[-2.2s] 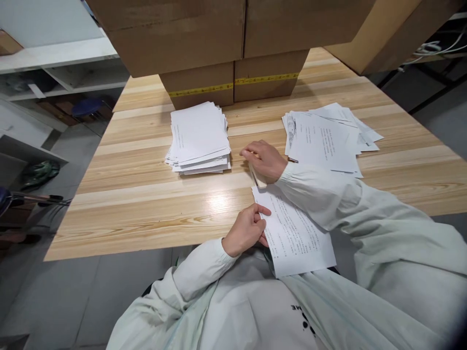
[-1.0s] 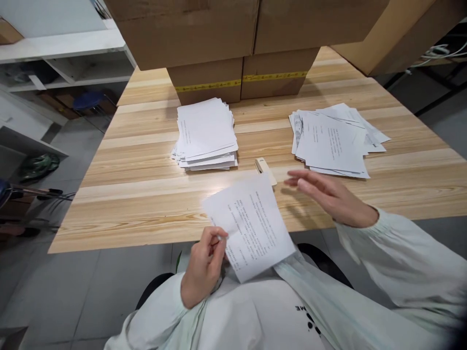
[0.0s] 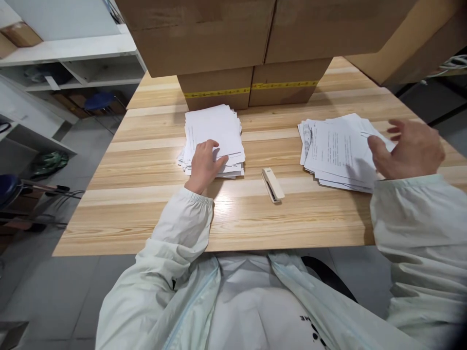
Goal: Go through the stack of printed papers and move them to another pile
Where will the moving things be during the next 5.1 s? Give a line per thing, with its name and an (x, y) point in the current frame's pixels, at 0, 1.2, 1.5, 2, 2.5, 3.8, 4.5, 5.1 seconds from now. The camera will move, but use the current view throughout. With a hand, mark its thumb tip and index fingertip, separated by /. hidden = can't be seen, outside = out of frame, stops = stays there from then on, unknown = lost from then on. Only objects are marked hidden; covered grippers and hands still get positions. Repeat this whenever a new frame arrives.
left hand: (223, 158)/(219, 149) (209, 148)/(211, 149) (214, 154)/(215, 154) (218, 127)/(219, 141) (223, 129)/(218, 141) (202, 125)/(198, 140) (215, 138)/(210, 138) (212, 134)/(214, 139)
right hand: (364, 139)/(380, 120) (238, 156)/(241, 151) (230, 132)/(235, 137) (223, 132)/(221, 136) (220, 136)/(219, 138) (233, 146)/(224, 133) (229, 144)/(226, 126) (219, 137)/(229, 140)

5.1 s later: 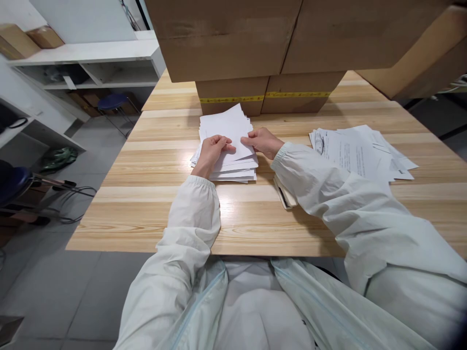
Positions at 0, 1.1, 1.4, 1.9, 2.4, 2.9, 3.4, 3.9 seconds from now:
set of mostly blank white sheets: (226, 133) (285, 207) (273, 202) (276, 210) (313, 262) (332, 249) (325, 248) (320, 247)
left hand: (229, 138)/(231, 143) (252, 211)/(250, 204) (255, 207)/(248, 197) (258, 212)/(254, 209) (285, 247)/(267, 210) (295, 240)/(298, 234) stops
right hand: (234, 141)/(244, 144) (282, 217)/(286, 196) (279, 212)/(274, 208) (292, 215)/(283, 211) (328, 248)/(320, 232) (340, 227)/(330, 218) (346, 188)/(336, 174) (262, 170)/(265, 180)

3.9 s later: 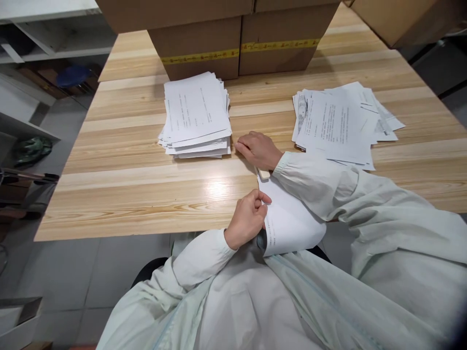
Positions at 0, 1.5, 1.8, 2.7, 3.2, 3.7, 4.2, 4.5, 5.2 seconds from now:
set of mostly blank white sheets: (290, 216) (273, 201) (382, 83) (336, 125) stops
set of white sheets with sparse printed lines: (197, 108) (197, 108) (197, 108) (194, 107) (192, 107) (193, 108) (217, 120) (227, 133) (230, 168)
cream stapler: (262, 168) (253, 161) stops
left hand: (265, 210)/(269, 204) (219, 223)/(230, 229) (206, 144)/(211, 140) (195, 131)/(198, 121) (185, 128)/(193, 126) (198, 128)/(200, 131) (217, 150)/(223, 162) (188, 188)/(149, 157) (189, 173)/(187, 160)
right hand: (235, 143)/(240, 153) (289, 208)/(288, 223) (375, 107)/(362, 113) (226, 126)/(227, 124) (220, 121)/(222, 122) (210, 108)/(213, 112) (211, 79)/(216, 112) (239, 124)/(237, 127) (245, 168)/(242, 162)

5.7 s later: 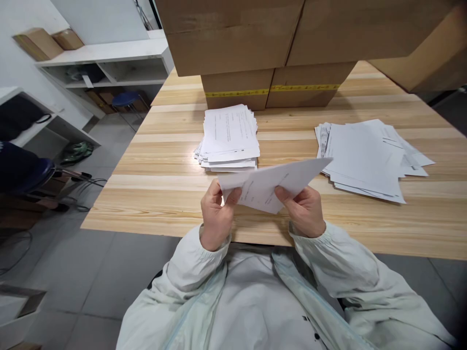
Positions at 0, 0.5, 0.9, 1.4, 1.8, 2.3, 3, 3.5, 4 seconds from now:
set of white sheets with sparse printed lines: (267, 185) (274, 192) (263, 209) (270, 205) (290, 238) (297, 226) (296, 236) (293, 237) (271, 228)
left hand: (243, 189)/(238, 186) (250, 199)/(240, 191) (236, 208)/(224, 212) (233, 196)/(230, 193) (272, 207)/(252, 210) (272, 210)/(252, 189) (268, 210)/(259, 195) (280, 226)/(259, 194) (253, 214)/(244, 216)
right hand: (277, 190)/(274, 186) (294, 193)/(295, 185) (296, 183)/(288, 174) (298, 205)/(297, 200) (319, 207)/(306, 195) (327, 202)/(309, 204) (320, 218)/(308, 218) (318, 216)/(306, 215) (298, 225)/(291, 221)

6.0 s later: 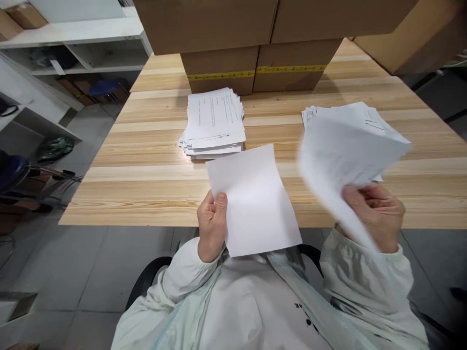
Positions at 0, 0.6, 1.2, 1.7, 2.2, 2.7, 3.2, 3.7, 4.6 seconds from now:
set of white sheets with sparse printed lines: (254, 201) (262, 195) (257, 181) (259, 176) (254, 197) (278, 236) (303, 229) (304, 234) hidden
left hand: (224, 191)/(229, 186) (231, 199)/(234, 203) (228, 187)/(227, 179) (223, 183)/(230, 176) (224, 175)/(221, 168) (250, 213)/(236, 183) (268, 212)/(273, 202) (254, 183)/(256, 171) (237, 173)/(244, 175)

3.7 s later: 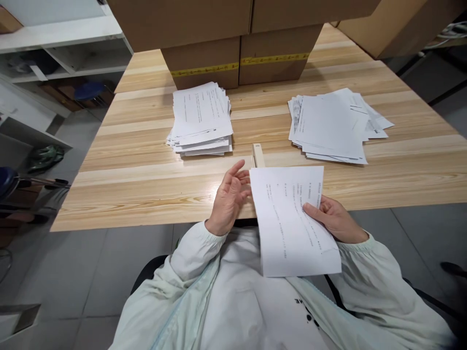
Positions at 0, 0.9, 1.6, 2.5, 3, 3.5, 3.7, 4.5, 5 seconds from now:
set of white sheets with sparse printed lines: (293, 221) hidden (293, 218) (287, 207) (288, 208) (287, 211) (280, 212) (348, 104) (322, 117)
left hand: (238, 174)/(242, 163) (222, 166)/(231, 167) (262, 202)/(267, 198) (260, 198)/(264, 191) (262, 198)/(262, 191) (260, 198)/(261, 192) (250, 204)/(250, 202) (239, 179)/(236, 170) (204, 130)/(204, 123)

